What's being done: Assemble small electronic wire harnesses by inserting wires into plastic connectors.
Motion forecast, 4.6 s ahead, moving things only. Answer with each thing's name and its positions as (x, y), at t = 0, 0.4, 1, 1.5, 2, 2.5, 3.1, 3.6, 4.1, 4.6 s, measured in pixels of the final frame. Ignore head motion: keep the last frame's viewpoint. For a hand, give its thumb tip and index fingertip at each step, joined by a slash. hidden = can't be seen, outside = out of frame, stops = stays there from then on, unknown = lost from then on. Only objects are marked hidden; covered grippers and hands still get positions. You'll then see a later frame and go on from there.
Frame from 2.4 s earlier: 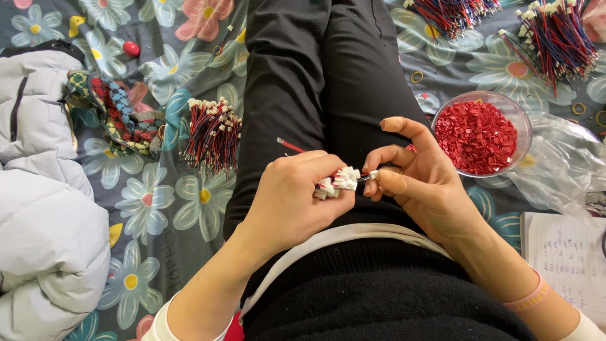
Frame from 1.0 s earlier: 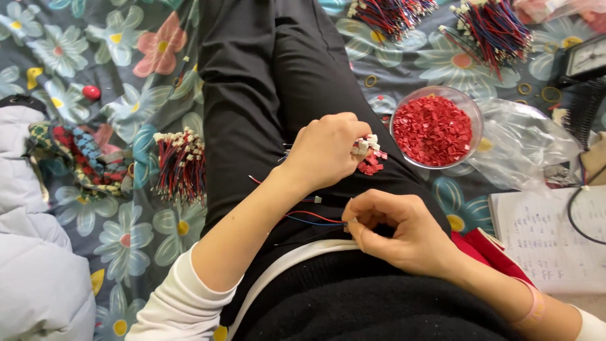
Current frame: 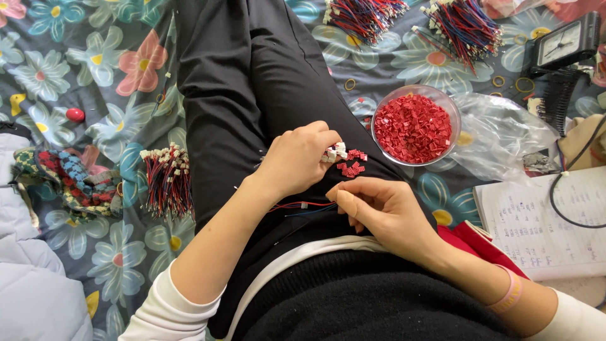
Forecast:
bundle of wires with white connectors: (333, 153) (321, 165) (319, 172) (319, 185) (320, 191) (304, 201) (296, 203) (302, 203) (300, 211) (302, 215)
single red and blue wire harness: (312, 208) (320, 198) (324, 195) hidden hidden hidden hidden hidden hidden hidden
left hand: (336, 160)/(334, 149) (332, 180)/(335, 170) (341, 173)/(342, 166) (338, 187)/(338, 174) (336, 191)/(334, 176) (320, 190)/(327, 187) (308, 192)/(314, 187) (305, 197)/(311, 187) (307, 201)/(318, 192) (308, 202)/(318, 198)
right hand: (339, 198)/(331, 194) (344, 179)/(335, 177) (350, 174)/(337, 170) (346, 175)/(332, 176) (340, 179)/(335, 166) (332, 184)/(323, 183) (333, 184)/(323, 184) (332, 185)/(322, 185) (331, 194)/(320, 192) (326, 195)/(320, 191)

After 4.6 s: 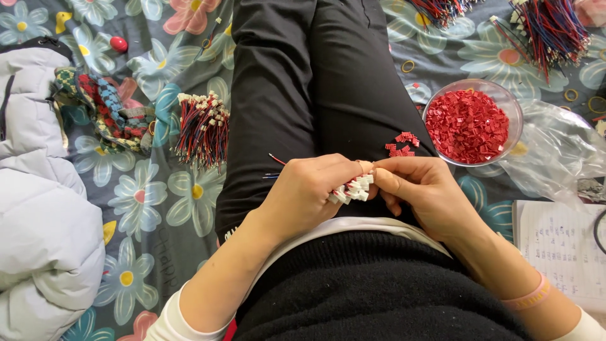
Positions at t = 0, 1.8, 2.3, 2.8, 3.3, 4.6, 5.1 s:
bundle of wires with white connectors: (350, 189) (355, 159) (357, 161) (361, 158) (355, 158) stops
left hand: (360, 178)/(371, 176) (356, 162)/(377, 158) (355, 166)/(379, 160) (353, 164)/(382, 154) (346, 164)/(372, 156) (349, 166)/(375, 160) (348, 167)/(374, 162)
right hand: (375, 176)/(367, 171) outside outside outside outside outside (597, 166)/outside

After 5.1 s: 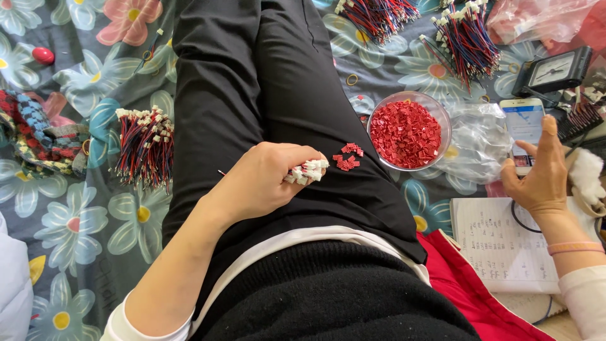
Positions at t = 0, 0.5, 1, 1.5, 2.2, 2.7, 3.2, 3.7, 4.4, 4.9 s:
right hand: (514, 162)/(551, 118) (516, 161)/(557, 122) (527, 173)/(569, 137) (540, 174)/(587, 140) (540, 175)/(587, 142) (523, 169)/(564, 127) (533, 169)/(583, 130) (528, 168)/(575, 128) (525, 162)/(577, 120) (548, 169)/(592, 132)

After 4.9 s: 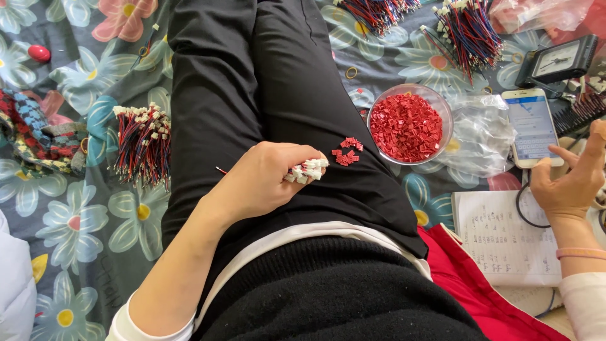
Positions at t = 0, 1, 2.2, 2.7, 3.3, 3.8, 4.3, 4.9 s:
right hand: (551, 161)/(597, 123) (538, 161)/(583, 117) (535, 155)/(583, 108) (547, 154)/(601, 111) (555, 162)/(598, 127) (554, 161)/(602, 127) (530, 152)/(580, 109) (546, 158)/(601, 118)

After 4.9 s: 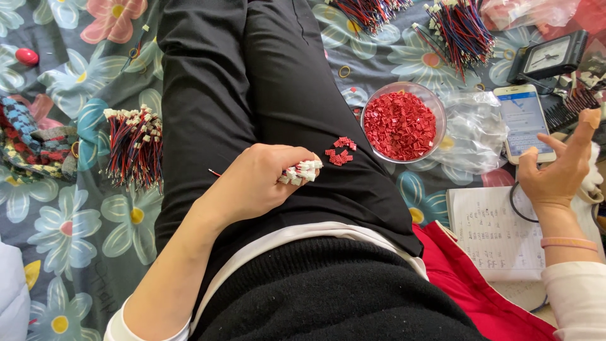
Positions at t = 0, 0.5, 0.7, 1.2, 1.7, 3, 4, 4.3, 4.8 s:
right hand: (537, 154)/(590, 113) (541, 161)/(581, 122) (533, 159)/(577, 117) (516, 156)/(548, 117) (539, 159)/(577, 121) (533, 149)/(591, 109) (544, 161)/(590, 123) (541, 157)/(573, 134) (541, 154)/(552, 142)

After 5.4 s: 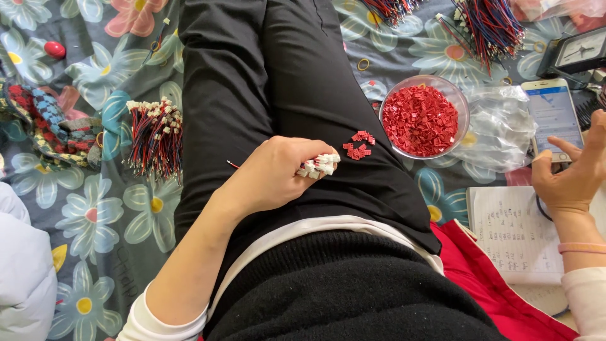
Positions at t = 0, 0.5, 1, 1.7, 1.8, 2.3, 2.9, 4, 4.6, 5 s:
right hand: (551, 154)/(598, 115) (556, 151)/(605, 114) (570, 157)/outside (563, 152)/outside (559, 152)/outside (538, 148)/(593, 104) (574, 156)/outside (567, 150)/outside (564, 145)/outside (574, 140)/outside

